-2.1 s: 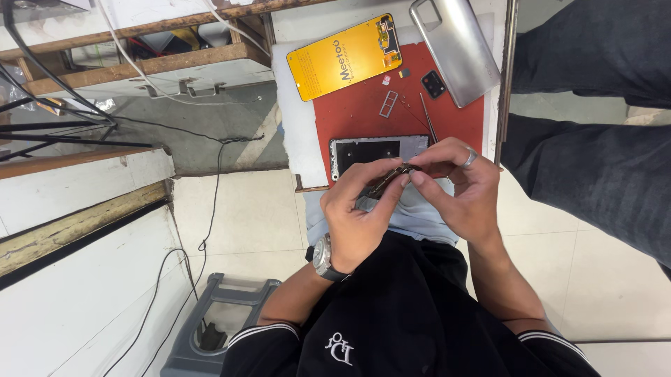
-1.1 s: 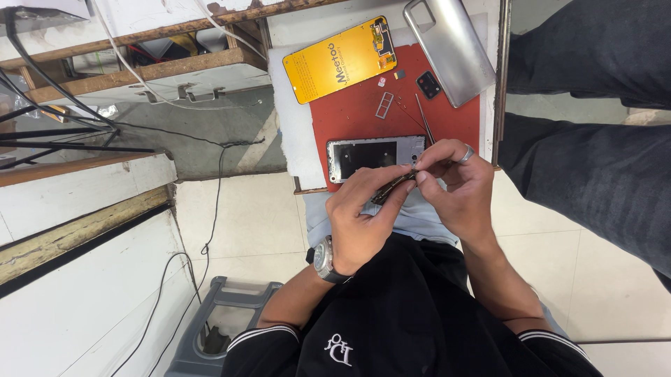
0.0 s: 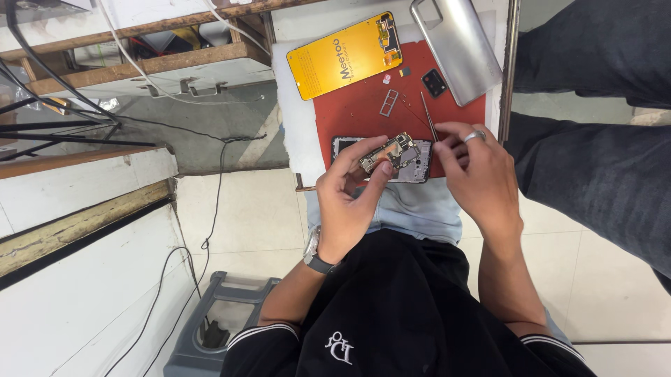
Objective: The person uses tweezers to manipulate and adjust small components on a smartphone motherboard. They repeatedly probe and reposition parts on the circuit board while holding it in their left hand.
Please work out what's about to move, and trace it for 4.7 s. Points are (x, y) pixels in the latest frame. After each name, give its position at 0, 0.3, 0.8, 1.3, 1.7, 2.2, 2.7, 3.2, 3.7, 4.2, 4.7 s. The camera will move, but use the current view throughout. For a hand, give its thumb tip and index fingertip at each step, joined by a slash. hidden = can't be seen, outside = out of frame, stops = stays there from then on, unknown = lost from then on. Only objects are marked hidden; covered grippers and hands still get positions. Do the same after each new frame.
smartphone motherboard: (389, 156) (391, 157) (396, 171) (402, 178) stops
metal tweezers: (429, 117) (435, 127) (528, 157) (504, 175) (506, 174) (512, 171) (497, 173) (504, 173) (504, 172) (503, 170) (498, 169)
left hand: (388, 167)/(382, 137) (389, 167)/(383, 139) (399, 173)/(395, 152) (405, 181)/(404, 159) (407, 182)/(405, 156) (400, 178)/(411, 162) (405, 177)/(404, 170) (407, 179)/(387, 144) stops
right hand: (437, 145)/(440, 123) (445, 165)/(446, 133) (477, 167)/(502, 161) (443, 172)/(487, 158) (443, 169)/(487, 155) (454, 166)/(492, 160) (431, 179)/(474, 151) (445, 168)/(522, 136) (444, 166)/(520, 139) (442, 166)/(511, 145) (435, 166)/(507, 147)

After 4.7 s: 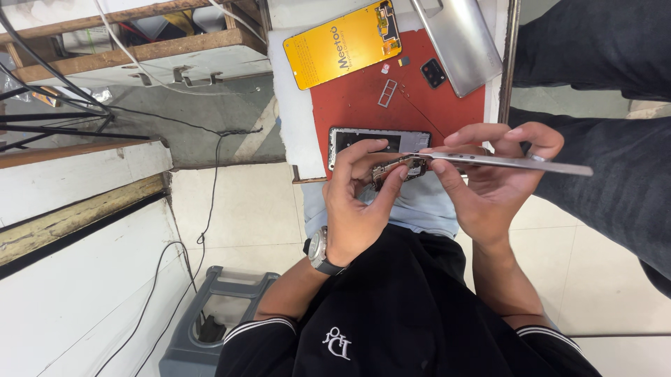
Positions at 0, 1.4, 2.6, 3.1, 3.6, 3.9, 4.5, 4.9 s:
right hand: (434, 160)/(507, 140) (435, 165)/(502, 147) (431, 166)/(496, 152) (432, 168)/(497, 155) (425, 167)/(489, 149) (424, 169)/(488, 152) (429, 167)/(494, 152) (425, 167)/(486, 152)

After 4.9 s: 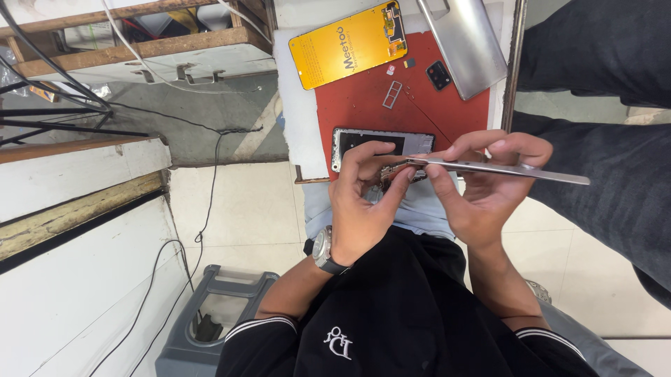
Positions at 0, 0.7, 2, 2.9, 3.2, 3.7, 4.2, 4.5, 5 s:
smartphone motherboard: (401, 172) (400, 176) (385, 193) (381, 190) (382, 189) (382, 189) (383, 190) (395, 173) (386, 172)
metal tweezers: (499, 170) (511, 189) (478, 211) (475, 217) (476, 218) (472, 215) (476, 216) (496, 193) (502, 197)
left hand: (408, 173)/(388, 143) (406, 169)/(406, 136) (398, 187)/(374, 172) (393, 183)/(367, 171) (395, 184)/(368, 170) (396, 184)/(369, 170) (397, 184)/(368, 169) (408, 174)/(383, 140) (404, 174)/(400, 140)
right hand: (429, 166)/(491, 152) (453, 173)/(484, 166) (434, 198)/(457, 188) (425, 199)/(451, 191) (428, 203)/(455, 191) (426, 201)/(449, 191) (428, 202)/(451, 192) (457, 185)/(482, 173) (464, 189)/(489, 176)

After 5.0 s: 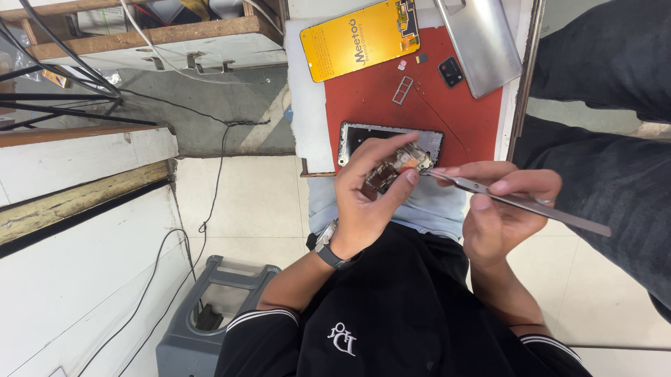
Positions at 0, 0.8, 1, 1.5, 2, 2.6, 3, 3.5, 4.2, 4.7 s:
smartphone motherboard: (396, 171) (397, 183) (397, 183) (397, 182) (396, 180) (399, 168) (402, 173) (416, 166) (392, 147) (382, 145)
metal tweezers: (514, 201) (487, 211) (489, 211) (488, 211) (482, 210) (507, 153) (460, 173) (475, 168) (474, 114) (437, 65)
left hand: (414, 173)/(413, 138) (413, 181)/(427, 155) (414, 182)/(428, 156) (412, 182)/(428, 156) (412, 182)/(427, 155) (409, 175)/(399, 132) (403, 180)/(391, 130) (385, 183)/(400, 134) (396, 156)/(394, 137) (381, 152)/(381, 117)
right hand: (475, 191)/(502, 179) (441, 194)/(472, 188) (441, 194)/(472, 188) (440, 197)/(467, 190) (437, 192)/(465, 188) (494, 154)/(473, 159) (416, 191)/(429, 155) (430, 185)/(448, 148) (472, 113)/(456, 74) (434, 83)/(436, 70)

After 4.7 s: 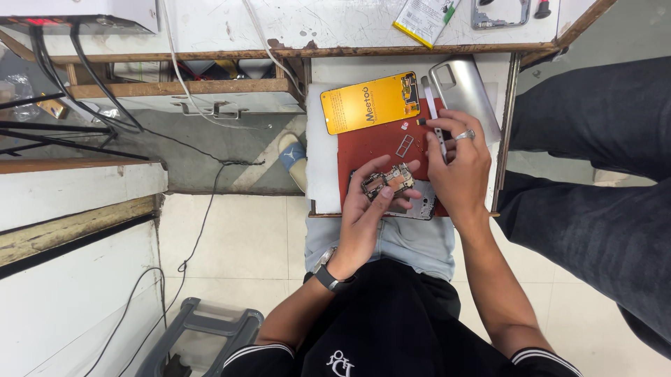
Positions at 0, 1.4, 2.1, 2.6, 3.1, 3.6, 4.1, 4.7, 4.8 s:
smartphone motherboard: (387, 182) (404, 188) (402, 188) (366, 195) (387, 190) (395, 187) (404, 191) (411, 189) (412, 190)
metal tweezers: (435, 119) (428, 115) (428, 115) (428, 115) (434, 140) (517, 203) (493, 226) (499, 220) (503, 215)
left hand: (387, 187)/(386, 158) (354, 161)/(420, 151) (365, 165)/(414, 149) (332, 171)/(371, 163) (344, 162)/(401, 157) (344, 162)/(411, 157) (357, 171)/(421, 163) (368, 179)/(424, 161) (368, 181)/(425, 161)
right hand: (430, 133)/(432, 123) (482, 204)/(471, 205) (429, 207)/(432, 199) (418, 156)/(435, 129) (457, 165)/(464, 137) (455, 211)/(476, 201) (432, 213)/(452, 208) (435, 209)/(454, 203) (437, 207)/(455, 199)

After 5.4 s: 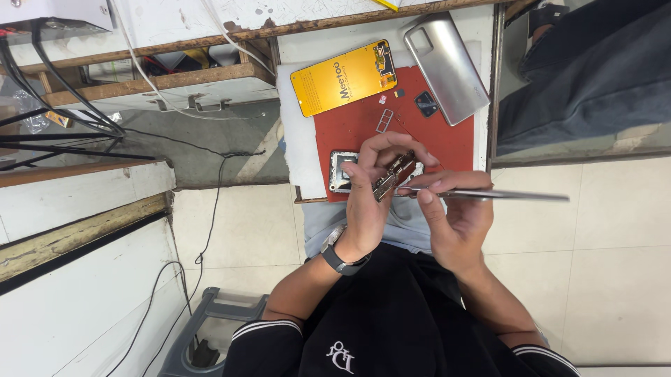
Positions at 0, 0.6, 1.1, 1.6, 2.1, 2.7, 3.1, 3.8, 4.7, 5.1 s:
smartphone motherboard: (393, 176) (396, 179) (383, 174) (382, 183) (386, 183) (379, 191) (390, 213) (391, 240) (291, 180) (312, 173)
metal tweezers: (481, 194) (479, 198) (504, 199) (496, 206) (504, 215) (455, 198) (455, 219) (487, 240) (453, 174) (391, 176)
left hand: (340, 166)/(408, 140) (341, 166)/(409, 142) (323, 152)/(395, 143) (320, 162)/(389, 150) (320, 166)/(386, 144) (314, 191)/(377, 157) (308, 217)/(382, 173) (303, 259)/(382, 186) (216, 190)/(280, 147) (242, 174)/(306, 139)
right hand: (422, 192)/(439, 183) (423, 193)/(439, 186) (449, 189)/(470, 186) (450, 190)/(473, 187) (458, 199)/(476, 192) (429, 202)/(421, 193) (432, 223)/(444, 200) (430, 243)/(447, 236) (427, 171)/(433, 161) (377, 200)/(383, 169)

